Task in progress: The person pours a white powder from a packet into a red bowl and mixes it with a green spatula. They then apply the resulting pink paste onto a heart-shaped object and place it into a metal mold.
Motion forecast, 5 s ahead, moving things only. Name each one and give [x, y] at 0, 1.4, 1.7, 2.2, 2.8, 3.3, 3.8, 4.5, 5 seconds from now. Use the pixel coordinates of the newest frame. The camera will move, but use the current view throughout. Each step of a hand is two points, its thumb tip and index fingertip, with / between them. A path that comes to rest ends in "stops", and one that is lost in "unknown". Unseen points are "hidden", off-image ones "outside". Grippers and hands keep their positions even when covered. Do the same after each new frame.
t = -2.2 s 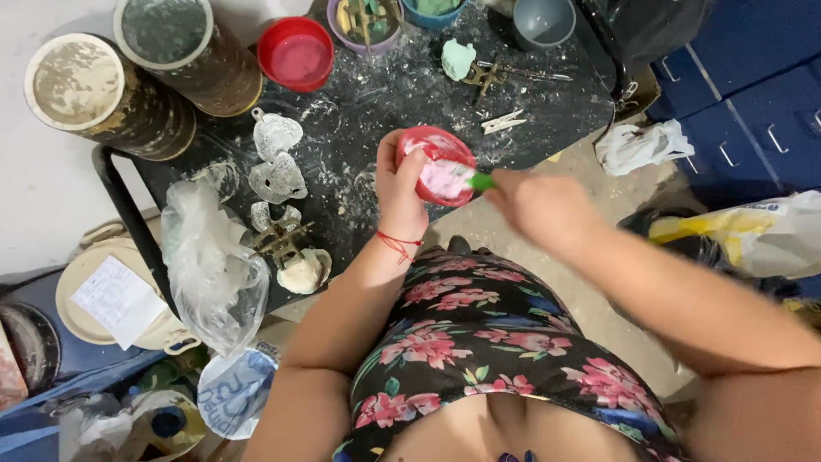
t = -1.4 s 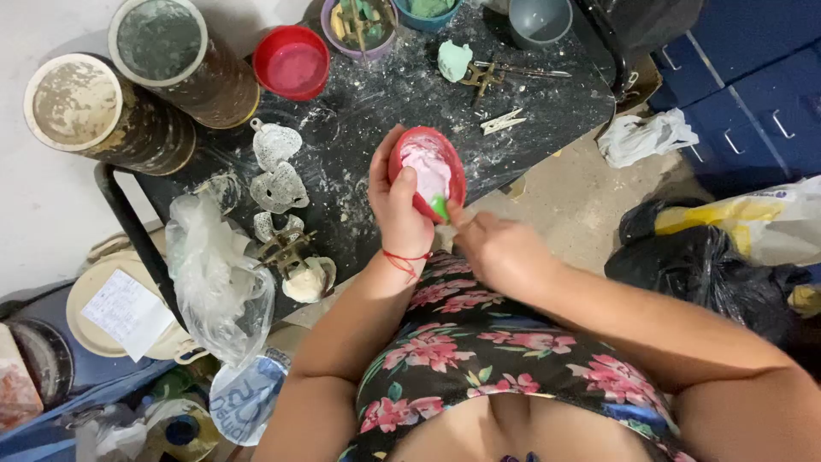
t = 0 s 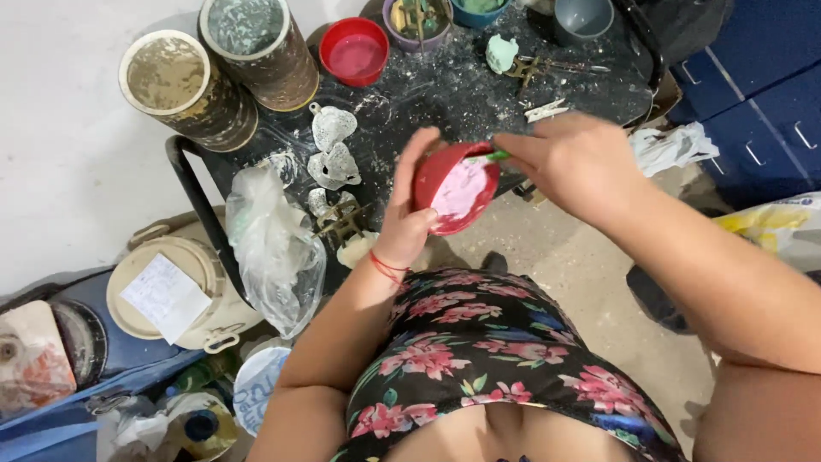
red rubber mixing bowl: [455, 187] [547, 131] [562, 127] [572, 132] [593, 146] [570, 133] [566, 121] [595, 129] [586, 130]
green spatula: [493, 157] [553, 194] [550, 156] [587, 135] [634, 108] [552, 195] [547, 172] [626, 91] [614, 113]
left hand: [450, 212]/[439, 138] [549, 135]/[519, 85] [568, 135]/[546, 82] [579, 144]/[561, 93] [583, 145]/[565, 110] [565, 181]/[532, 104] [575, 120]/[537, 79] [598, 142]/[581, 81] [601, 145]/[591, 83]
right hand: [509, 159]/[501, 147] [553, 215]/[536, 190] [584, 179]/[565, 150] [605, 144]/[596, 127] [659, 103]/[631, 94] [565, 200]/[543, 200] [567, 204]/[554, 165] [642, 104]/[631, 79] [632, 112]/[613, 94]

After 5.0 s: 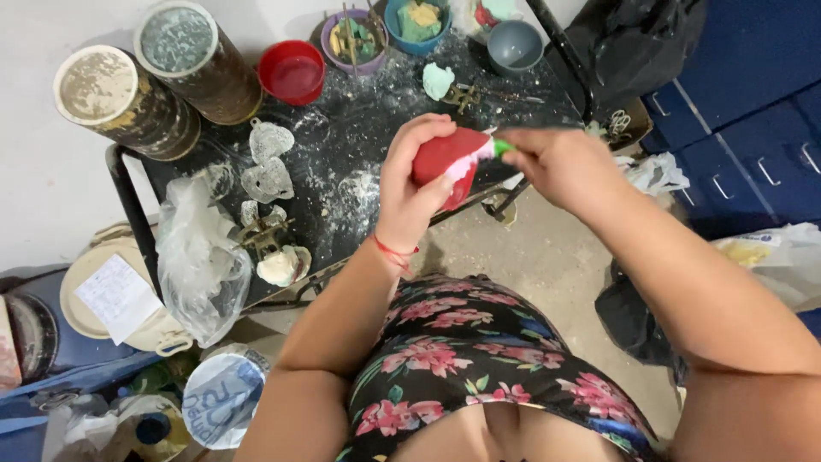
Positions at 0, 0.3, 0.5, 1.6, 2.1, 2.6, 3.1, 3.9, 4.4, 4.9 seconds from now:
red rubber mixing bowl: [449, 164] [470, 179] [446, 167] [429, 181] [432, 179] [469, 191] [474, 174] [469, 170] [464, 170] [420, 177]
green spatula: [500, 148] [495, 148] [493, 145] [530, 196] [533, 200] [502, 162] [495, 157] [474, 160] [476, 156] [458, 210]
left hand: [459, 179]/[454, 120] [450, 180]/[446, 142] [450, 177]/[417, 142] [406, 161]/[413, 144] [428, 167]/[427, 131] [467, 206]/[469, 141] [456, 176]/[452, 140] [451, 158]/[461, 116] [458, 165]/[461, 122] [401, 187]/[419, 129]
right hand: [515, 147]/[499, 129] [519, 136]/[494, 123] [506, 162]/[499, 136] [551, 203]/[540, 192] [544, 211]/[540, 206] [518, 165]/[521, 154] [528, 162]/[525, 154] [506, 195]/[502, 185] [518, 181]/[503, 164] [458, 226]/[457, 204]

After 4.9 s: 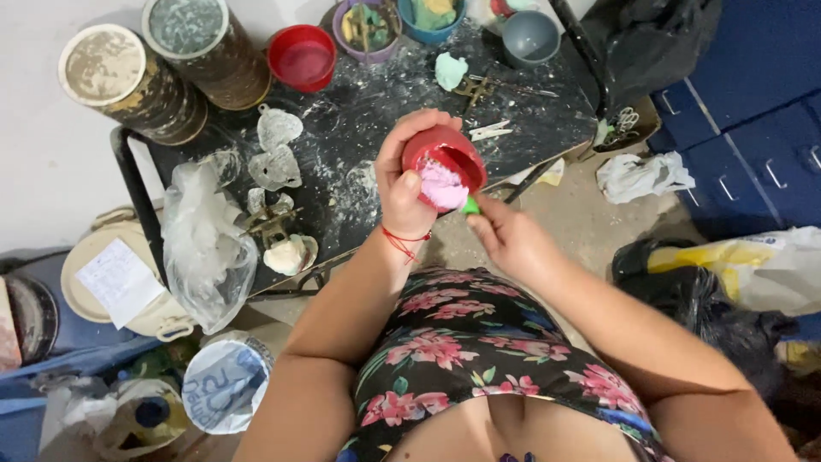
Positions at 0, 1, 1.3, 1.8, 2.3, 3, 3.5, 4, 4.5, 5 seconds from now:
red rubber mixing bowl: [444, 167] [448, 189] [434, 181] [415, 154] stops
green spatula: [468, 204] [475, 162] [460, 160] [409, 133] [414, 129] [419, 161] [366, 172] [458, 155] [531, 141] [560, 91]
U-shaped perforated metal dental tray: [268, 204] [268, 204] [268, 204] [268, 204] [261, 205] [239, 198] [296, 216] [416, 206] [479, 179] [497, 144]
left hand: [416, 178]/[436, 120] [433, 174]/[430, 158] [411, 188]/[410, 164] [240, 181]/[251, 179] [254, 207]/[256, 198] [233, 199]/[229, 198] [290, 207]/[290, 208] [388, 210]/[383, 174] [484, 200]/[476, 166] [506, 168]/[466, 114]
right hand: [468, 220]/[467, 199] [476, 167]/[470, 178] [463, 163]/[455, 173] [412, 137]/[412, 152] [419, 138]/[413, 147] [419, 169]/[415, 177] [352, 206]/[362, 190] [423, 200]/[443, 186] [496, 170]/[520, 161] [513, 134]/[545, 130]

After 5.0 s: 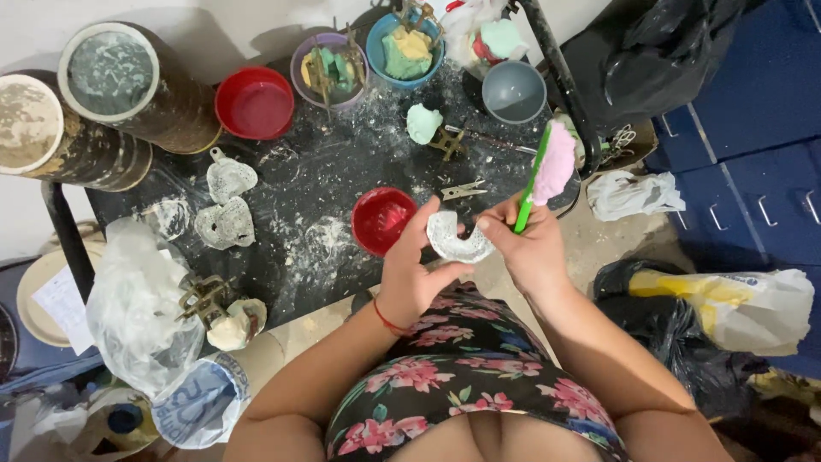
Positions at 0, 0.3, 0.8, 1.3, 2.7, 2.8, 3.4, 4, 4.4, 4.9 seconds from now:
green spatula: [534, 181] [546, 178] [505, 232] [454, 269] [467, 259] [462, 262] [454, 267] [461, 246] [412, 311] [445, 274]
U-shaped perforated metal dental tray: [458, 240] [444, 229] [403, 243] [409, 269] [409, 258] [406, 255] [410, 252] [403, 246] [427, 291] [421, 314]
left hand: [467, 265]/[427, 197] [474, 268]/[400, 185] [430, 282]/[359, 205] [425, 332]/[383, 221] [413, 318]/[385, 215] [415, 314]/[381, 213] [421, 311]/[385, 209] [407, 300]/[374, 207] [420, 349]/[399, 234] [408, 382]/[404, 258]
right hand: [479, 221]/[514, 223] [474, 215]/[512, 224] [482, 247]/[496, 232] [469, 290]/[467, 257] [486, 276]/[479, 254] [492, 278]/[480, 258] [487, 280]/[468, 257] [489, 265]/[476, 244] [481, 326]/[432, 284] [463, 290]/[447, 269]

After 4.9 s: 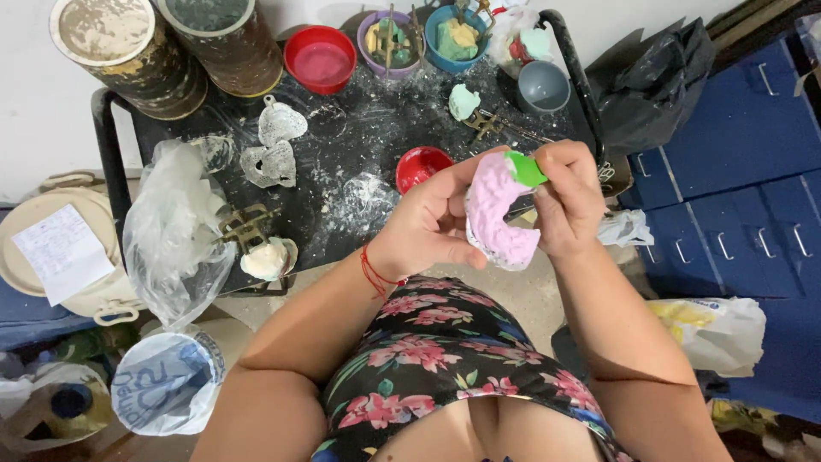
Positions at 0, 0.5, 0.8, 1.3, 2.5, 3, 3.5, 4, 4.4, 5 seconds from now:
green spatula: [529, 171] [555, 161] [535, 164] [511, 181] [535, 175] [508, 193] [459, 195] [439, 185] stops
U-shaped perforated metal dental tray: [496, 214] [486, 204] [483, 175] [456, 148] [498, 223] [467, 200] [439, 206] [489, 217] [558, 206] [666, 195]
left hand: [486, 266]/[495, 154] [486, 255]/[488, 149] [478, 215]/[478, 137] [465, 197]/[437, 106] [484, 274]/[501, 168] [462, 247]/[467, 143] [437, 259]/[433, 146] [471, 264]/[489, 163] [523, 247]/[543, 173] [463, 31]/outside
right hand: [540, 189]/[536, 162] [585, 172]/[571, 153] [584, 194]/[564, 165] [575, 187]/[537, 167] [523, 209]/[521, 172] [514, 214]/[514, 184] [454, 208]/[448, 176] [497, 278]/[556, 152] [551, 264]/[644, 152] [705, 233]/[685, 170]

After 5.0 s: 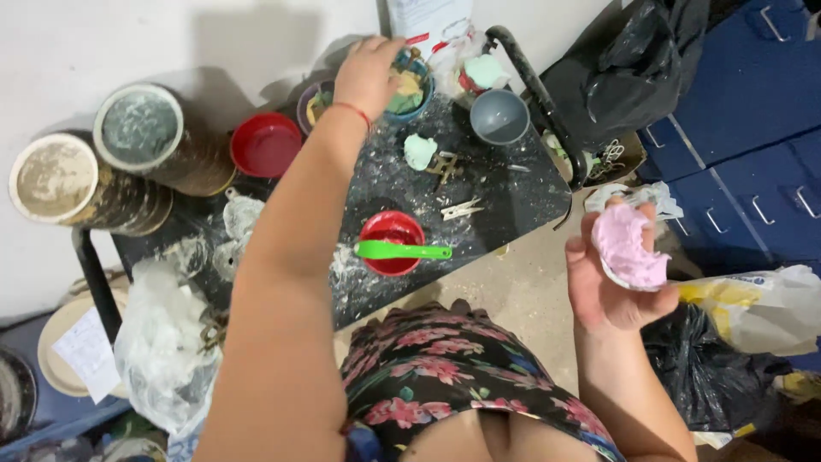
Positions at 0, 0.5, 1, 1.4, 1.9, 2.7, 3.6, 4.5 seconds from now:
U-shaped perforated metal dental tray: [626, 249] [632, 256] [627, 260] [631, 269] [625, 270] [448, 342] [377, 326] [391, 307]
yellow and green dental cast on brass articulator: [404, 87] [399, 87] [398, 73] [399, 68] [386, 40] [349, 274] [321, 321] [323, 320]
left hand: [398, 82]/[407, 45] [402, 69]/[389, 72] [404, 56]/[376, 63] [404, 48]/[377, 53] [368, 2]/[380, 18] [287, 242]/[309, 198] [266, 348]/[310, 256] [275, 352]/[314, 262]
right hand: [670, 297]/[645, 214] [672, 295]/[647, 231] [668, 301]/[640, 235] [672, 311]/[647, 241] [666, 305]/[634, 240] [438, 407]/[493, 330] [373, 373]/[416, 339] [381, 357]/[430, 326]

